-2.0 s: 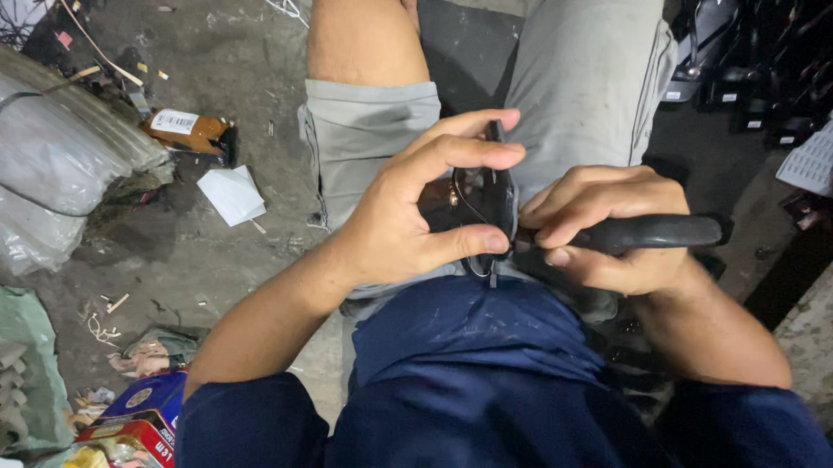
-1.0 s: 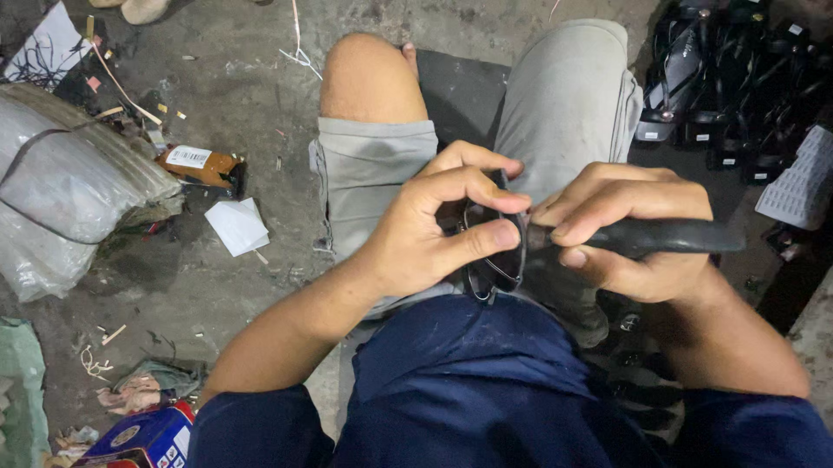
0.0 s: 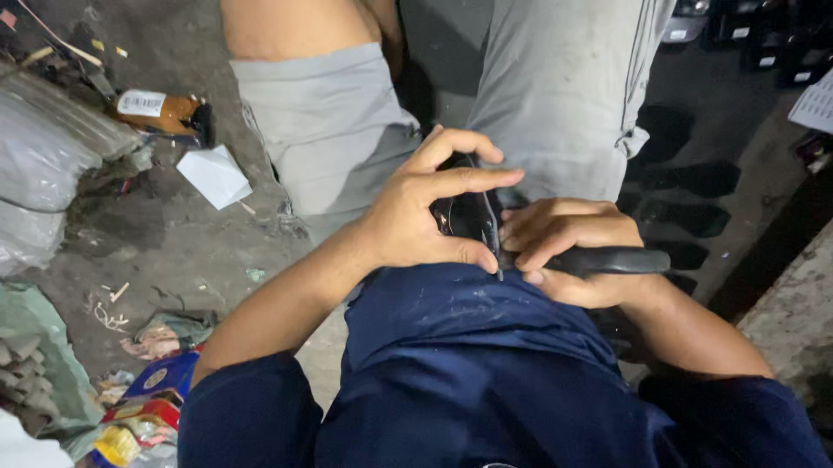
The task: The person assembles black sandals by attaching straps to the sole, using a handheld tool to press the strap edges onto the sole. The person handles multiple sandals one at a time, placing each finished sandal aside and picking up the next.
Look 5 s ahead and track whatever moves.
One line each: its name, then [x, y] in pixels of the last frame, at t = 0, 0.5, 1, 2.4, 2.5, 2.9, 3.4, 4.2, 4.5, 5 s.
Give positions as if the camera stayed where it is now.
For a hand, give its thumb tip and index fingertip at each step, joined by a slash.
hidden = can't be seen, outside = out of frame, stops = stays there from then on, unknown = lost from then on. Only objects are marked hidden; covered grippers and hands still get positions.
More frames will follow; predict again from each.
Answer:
black sandal with gold ornament: [474, 214] [471, 218] [484, 204] [473, 163] [473, 162] [474, 166] [503, 177] [483, 200] [490, 214] [493, 229]
black-handled hammer: [588, 261] [578, 265] [619, 261] [589, 285] [589, 285] [596, 288] [617, 285] [598, 278] [596, 258] [609, 255]
left hand: [486, 267]/[507, 185] [488, 277]/[518, 220] [509, 265]/[528, 211] [488, 290]/[453, 129] [494, 292]/[457, 129] [484, 285]/[457, 157] [491, 304]/[471, 151] [487, 264]/[471, 88] [475, 252]/[481, 116] [478, 261]/[491, 145]
right hand: [528, 268]/[532, 259] [521, 271]/[529, 265] [545, 273]/[546, 237] [533, 287]/[536, 276] [531, 285]/[534, 276] [538, 298]/[541, 287] [550, 309]/[548, 297] [538, 290]/[543, 277] [535, 272]/[538, 258] [544, 275]/[549, 261]

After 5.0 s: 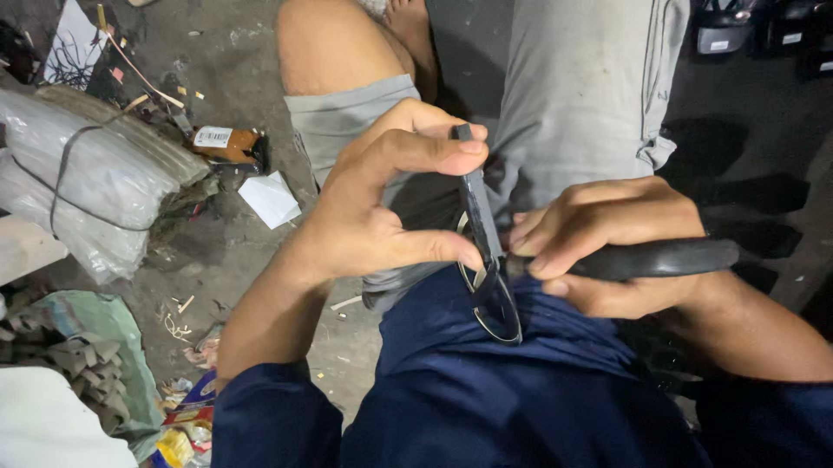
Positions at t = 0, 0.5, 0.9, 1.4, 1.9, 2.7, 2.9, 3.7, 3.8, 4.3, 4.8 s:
black sandal with gold ornament: [483, 234] [492, 228] [448, 163] [569, 158] [572, 105] [690, 26] [639, 51] [607, 41] [604, 40] [693, 39] [827, 63]
black-handled hammer: [625, 261] [643, 247] [577, 225] [575, 219] stops
left hand: [475, 266]/[471, 155] [486, 263]/[481, 151] [477, 210]/[396, 42] [579, 231]/[624, 147] [475, 111]/[472, 63] outside outside outside outside outside outside
right hand: [545, 280]/[547, 265] [547, 269]/[549, 254] [573, 226]/[543, 172] [628, 188]/[661, 123] [702, 107]/[663, 99] [705, 89]/[688, 89] [654, 83]/[642, 88] unknown

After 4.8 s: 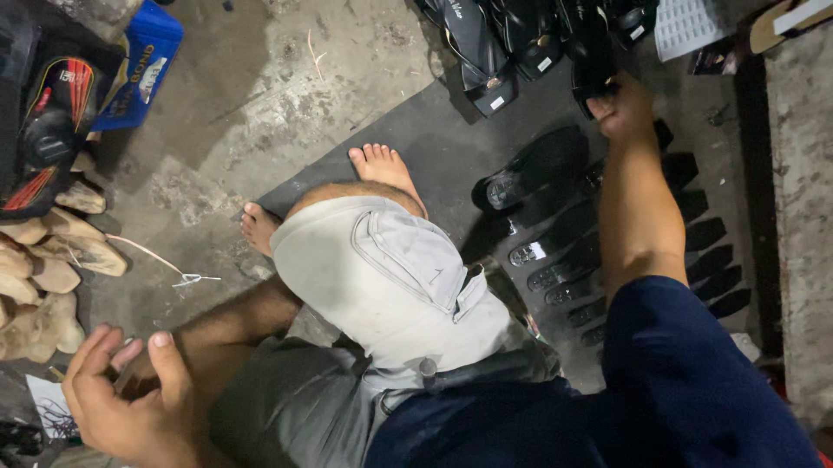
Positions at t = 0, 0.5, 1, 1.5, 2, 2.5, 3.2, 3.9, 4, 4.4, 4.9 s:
black sandal with gold ornament: [590, 45] outside outside stops
black rubber outsole: hidden hidden hidden hidden [5, 138] [22, 235] outside outside outside outside [13, 213]
left hand: [156, 347]/[126, 347] [150, 357]/[115, 363] [162, 356]/[122, 362] [162, 367]/[117, 379] [25, 193]/outside outside outside [50, 241]/outside [7, 239]/outside outside [27, 293]/[17, 288]
right hand: [617, 54]/[602, 61] [583, 20]/[577, 14] [543, 17]/outside [379, 59]/[382, 28] [32, 132]/outside [58, 250]/outside outside [56, 212]/outside [40, 201]/outside [19, 131]/outside outside

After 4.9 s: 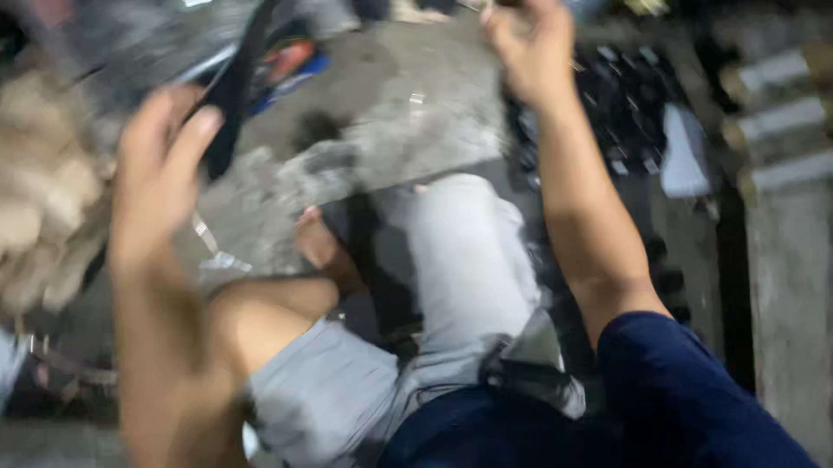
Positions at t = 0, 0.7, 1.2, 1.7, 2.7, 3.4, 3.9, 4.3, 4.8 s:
black rubber outsole: [237, 85] [399, 256] [446, 238] stops
black sandal with tan underside: hidden [789, 161] [637, 207] [388, 142] hidden hidden [274, 34] [372, 326] [392, 381]
left hand: [216, 127]/[204, 128] [323, 244]/[324, 226] [549, 222]/[586, 215] [475, 259]/[359, 135] [420, 178]/[379, 147] [418, 184]/[372, 149] [284, 134]/[188, 121] [300, 262]/[278, 220] [347, 315]/[339, 281]
right hand: [509, 39]/[520, 22] [773, 160]/[757, 156] [652, 113]/[655, 105] [475, 209]/[454, 179] unknown

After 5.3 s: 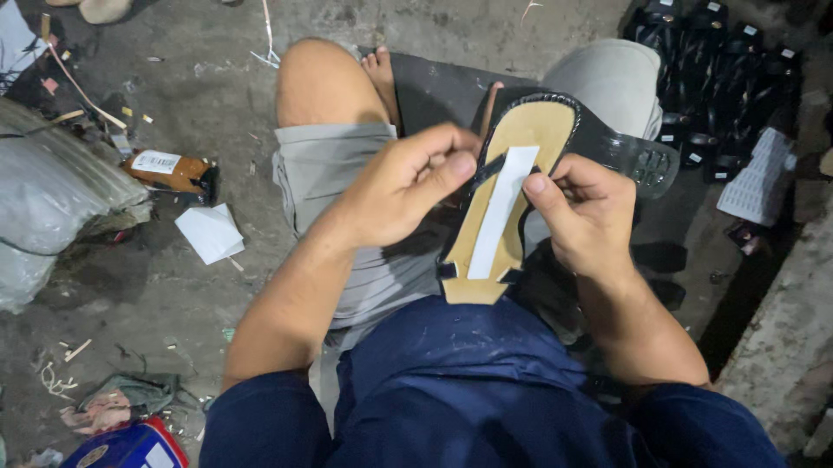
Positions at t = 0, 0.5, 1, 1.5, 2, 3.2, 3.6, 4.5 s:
black rubber outsole: [601, 143] [601, 143] [601, 143] [562, 137] [713, 224] [475, 249] [490, 237] [598, 174]
black sandal with tan underside: [505, 202] [492, 217] [441, 182] [461, 201] [464, 210] [462, 196] [455, 204] [568, 152]
left hand: [477, 160]/[487, 151] [484, 198]/[460, 187] [394, 109]/[397, 78] [430, 142]/[421, 94] [397, 175]/[433, 119] [454, 229]/[472, 160] [461, 229]/[463, 162] [486, 274]/[472, 203]
right hand: [531, 181]/[527, 181] [516, 196]/[514, 198] [511, 260]/[525, 228] [625, 164]/[642, 143] [726, 224]/[726, 209] [517, 238]/[523, 205] [504, 249]/[507, 215] [647, 150]/[660, 137]

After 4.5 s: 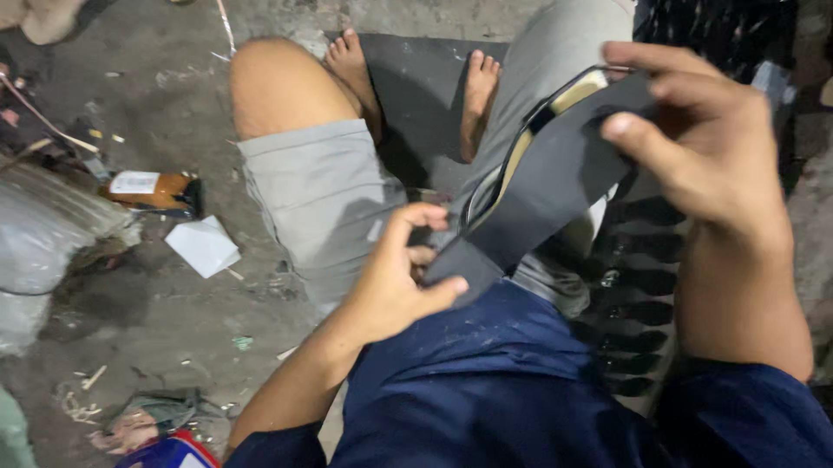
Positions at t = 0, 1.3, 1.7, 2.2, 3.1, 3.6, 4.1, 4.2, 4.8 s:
black rubber outsole: [547, 182] [483, 239] [468, 261] [463, 251] [443, 172] [471, 167] [478, 158] [481, 156] [545, 177]
black sandal with tan underside: [527, 146] [471, 210] [473, 235] [467, 226] [446, 200] [470, 189] [475, 180] [476, 178] [538, 191]
left hand: [461, 283]/[437, 209] [456, 256]/[430, 219] [472, 291]/[472, 240] [440, 261]/[437, 235] [526, 210]/[530, 167] [544, 193]/[546, 169] [546, 188]/[541, 164] [545, 187]/[540, 165] [580, 207]/[575, 180]
right hand: [609, 137]/[624, 118] [532, 198]/[542, 193] [527, 252]/[532, 239] [537, 227]/[566, 160] [539, 213]/[549, 172] [556, 202]/[558, 180] [579, 198]/[573, 173] [584, 201]/[573, 175] [648, 213]/[639, 186]

